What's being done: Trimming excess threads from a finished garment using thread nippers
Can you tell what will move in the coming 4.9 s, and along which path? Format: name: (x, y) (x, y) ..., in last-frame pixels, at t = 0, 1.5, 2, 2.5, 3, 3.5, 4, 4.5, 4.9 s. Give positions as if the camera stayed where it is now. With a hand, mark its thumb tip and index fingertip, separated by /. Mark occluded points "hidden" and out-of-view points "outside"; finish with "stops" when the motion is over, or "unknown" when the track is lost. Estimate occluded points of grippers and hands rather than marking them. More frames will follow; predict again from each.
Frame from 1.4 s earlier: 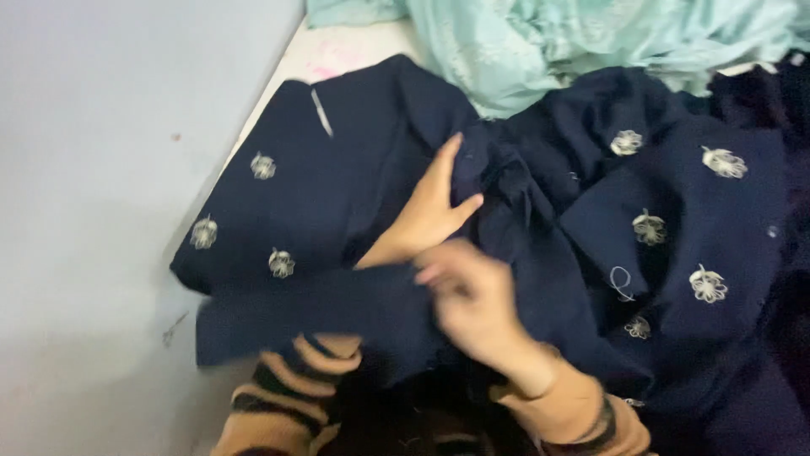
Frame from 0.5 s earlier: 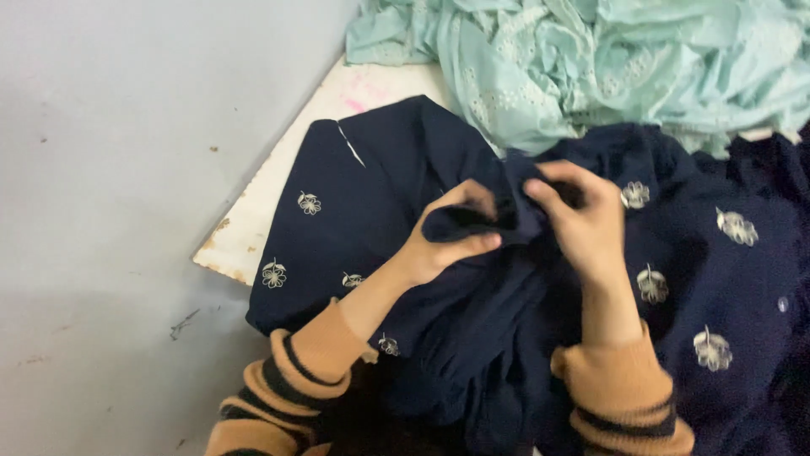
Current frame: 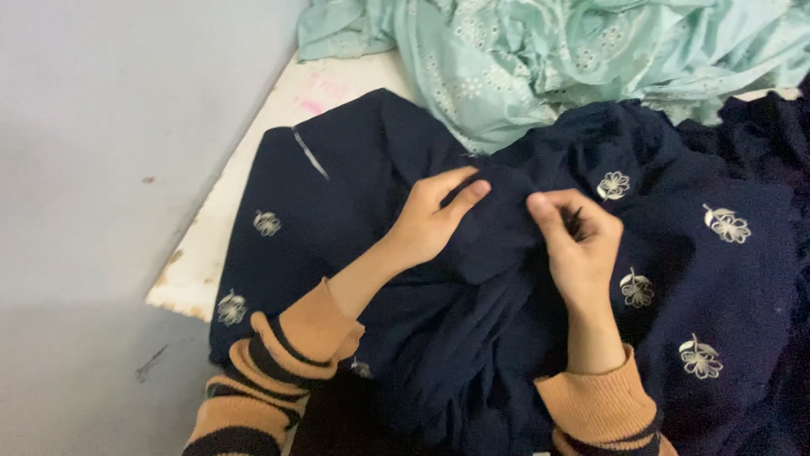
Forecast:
navy embroidered garment: (494, 260) (483, 232) (469, 219) stops
black thread nippers: (576, 224) (564, 279) (559, 228) (524, 239) (560, 266) (543, 299) (674, 242) (527, 283) (568, 255)
left hand: (484, 181)/(488, 179) (498, 229)/(507, 229) (480, 213)/(488, 216) (482, 220)/(491, 216) (484, 219)/(490, 215) (489, 219)/(495, 217) (477, 200)/(479, 214) (484, 212)/(484, 220) (488, 211)/(484, 225)
right hand: (534, 194)/(531, 202) (535, 259)/(529, 254) (568, 228)/(560, 216) (531, 227)/(532, 226) (500, 258)/(537, 236) (517, 266)/(523, 259) (662, 199)/(649, 216) (508, 224)/(510, 227) (527, 247)/(524, 256)

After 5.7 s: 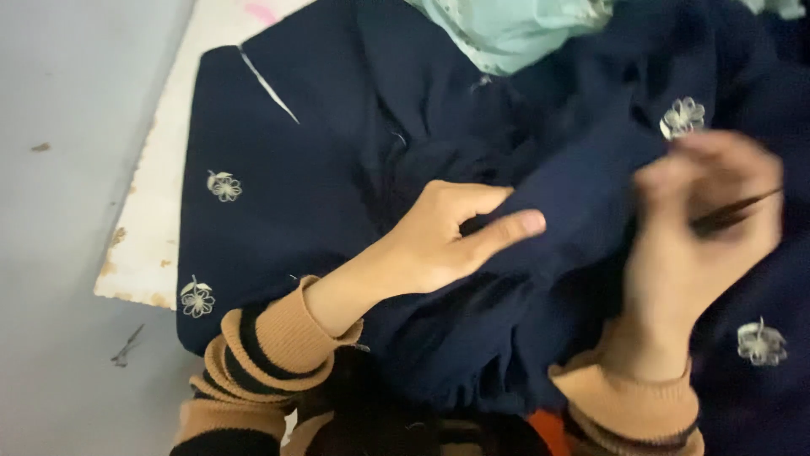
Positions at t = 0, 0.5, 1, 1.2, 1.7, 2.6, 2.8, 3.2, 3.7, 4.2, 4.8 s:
navy embroidered garment: (519, 209) (507, 211) (512, 292) (510, 335) (523, 323) (510, 244) (504, 238) (501, 232) (525, 232) (508, 226) (505, 222)
black thread nippers: (728, 215) (709, 219) (666, 325) (653, 303) (631, 267) (627, 239) (691, 261) (615, 277) (628, 250) (691, 261) (568, 223)
left hand: (539, 225)/(509, 241) (527, 232)/(527, 222) (438, 215)/(485, 190) (483, 319)/(486, 275) (517, 287)/(485, 322) (523, 218)/(475, 203) (504, 201)/(435, 203) (503, 192)/(444, 206) (517, 225)/(512, 244) (512, 237)/(517, 234) (518, 242)/(509, 244)
right hand: (648, 166)/(675, 157) (603, 177)/(629, 184) (630, 354)/(708, 226) outside/(682, 299) (536, 247)/(569, 211) (563, 215)/(554, 219) (620, 222)/(608, 215) (563, 258)/(595, 248) (567, 211)/(589, 270) (609, 209)/(613, 226) (521, 237)/(531, 230)

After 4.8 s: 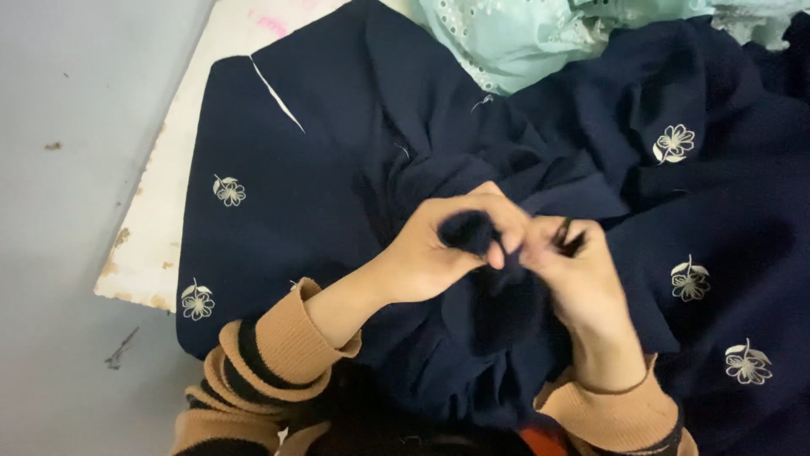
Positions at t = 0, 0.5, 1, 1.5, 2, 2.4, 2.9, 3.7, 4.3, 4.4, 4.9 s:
navy embroidered garment: (506, 234) (501, 234) (503, 232) (502, 233) (498, 233) (497, 233) (506, 244) (507, 255) (517, 303) (510, 309) (493, 289)
black thread nippers: (567, 238) (620, 304) (580, 234) (618, 236) (609, 251) (555, 245) (613, 310) (641, 256) (641, 291) (689, 374) (566, 386)
left hand: (519, 253)/(510, 255) (520, 246)/(530, 243) (518, 243)/(521, 235) (517, 242)/(524, 237) (523, 246)/(526, 241) (525, 247)/(524, 241) (521, 224)/(526, 228) (524, 227)/(527, 230) (534, 274)/(538, 277) (521, 273)/(523, 271) (437, 390)/(462, 377)
right hand: (521, 250)/(531, 244) (579, 270)/(564, 272) (567, 242)/(571, 219) (595, 251)/(599, 224) (591, 259)/(609, 216) (566, 244)/(562, 234) (613, 259)/(585, 273) (644, 281)/(668, 215) (659, 319)/(641, 268) (600, 369)/(662, 290) (529, 342)/(564, 338)

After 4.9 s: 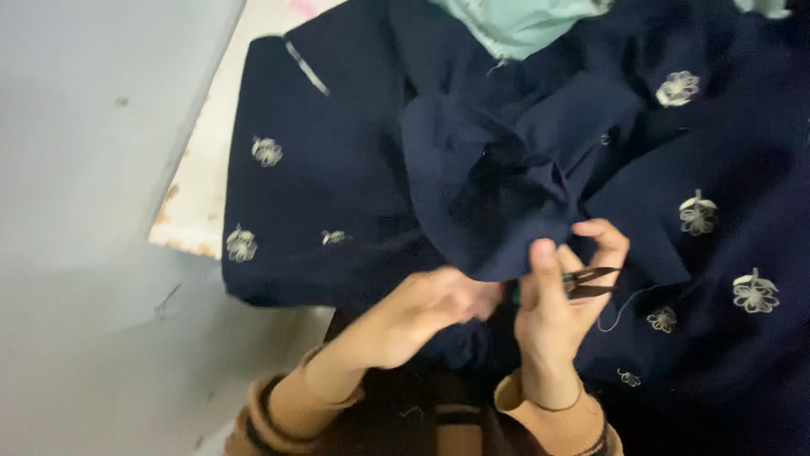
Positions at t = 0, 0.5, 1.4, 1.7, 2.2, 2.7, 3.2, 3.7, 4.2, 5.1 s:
navy embroidered garment: (513, 203) (499, 224) (500, 225) (495, 224) (499, 226) (497, 234) (503, 229) (501, 223) (488, 219) (495, 234)
black thread nippers: (580, 282) (588, 337) (626, 361) (559, 292) (617, 322) (566, 351) (585, 321) (574, 320) (495, 322) (549, 345)
left hand: (463, 291)/(484, 288) (457, 265)/(482, 264) (448, 263)/(480, 283) (450, 261)/(418, 304) (456, 266)/(417, 310) (511, 314)/(496, 281) (502, 303)/(497, 269) (505, 301)/(501, 286) (414, 219)/(389, 177) (424, 256)/(435, 241)
right hand: (546, 246)/(577, 243) (560, 293)/(563, 283) (537, 362)/(579, 320) (580, 308)/(565, 268) (574, 318)/(596, 272) (530, 301)/(527, 317) (588, 345)/(598, 288) (551, 314)/(566, 300) (466, 296)/(459, 296) (490, 320)/(492, 317)

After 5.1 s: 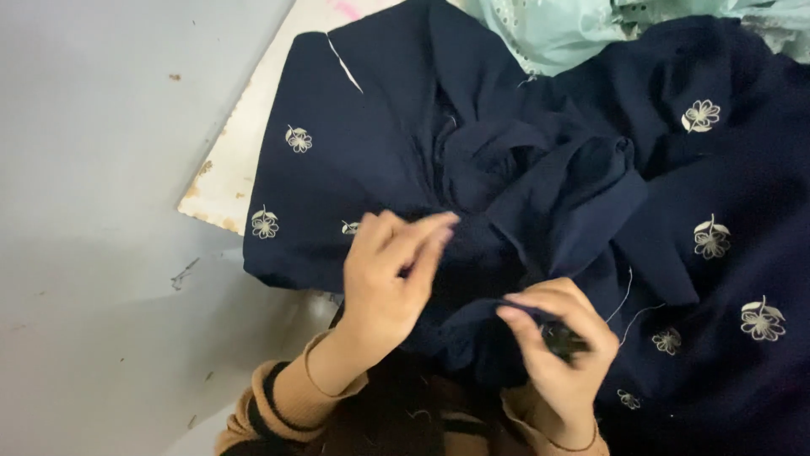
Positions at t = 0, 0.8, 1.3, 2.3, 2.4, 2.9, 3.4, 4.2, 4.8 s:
navy embroidered garment: (519, 228) (530, 222) (531, 231) (520, 225) (526, 223) (520, 227) (524, 223) (476, 235) (494, 231)
black thread nippers: (563, 338) (533, 284) (566, 228) (588, 231) (636, 264) (552, 321) (742, 290) (541, 224) (592, 283)
left hand: (450, 241)/(462, 226) (478, 285)/(492, 270) (523, 224)/(532, 200) (498, 192)/(502, 179) (490, 198)/(498, 187) (438, 216)/(452, 212) (70, 215)/(19, 203) (336, 221)/(363, 210) (357, 233)/(361, 168)
right hand: (507, 310)/(509, 308) (501, 267)/(503, 258) (514, 219)/(529, 206) (546, 193)/(538, 189) (584, 201)/(579, 193) (515, 266)/(511, 262) (729, 268)/(737, 259) (517, 203)/(502, 193) (526, 236)/(531, 216)

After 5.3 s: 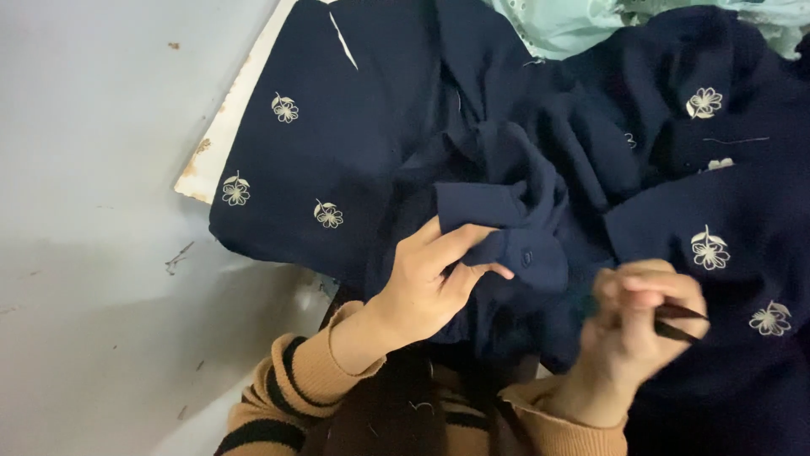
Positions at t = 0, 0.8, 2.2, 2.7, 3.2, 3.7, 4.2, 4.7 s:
navy embroidered garment: (519, 222) (529, 208) (526, 197) (555, 175) (538, 206) (544, 215) stops
black thread nippers: (671, 322) (740, 320) hidden hidden (580, 350) (629, 317) (548, 272) (547, 342)
left hand: (495, 252)/(510, 244) (459, 221)/(477, 169) (222, 128)/(254, 128) (285, 120)/(295, 136) (473, 202)/(489, 202) (492, 252)/(496, 297) (504, 253)/(537, 282) (496, 265)/(486, 299)
right hand: (638, 292)/(624, 286) (700, 262)/(730, 266) unknown

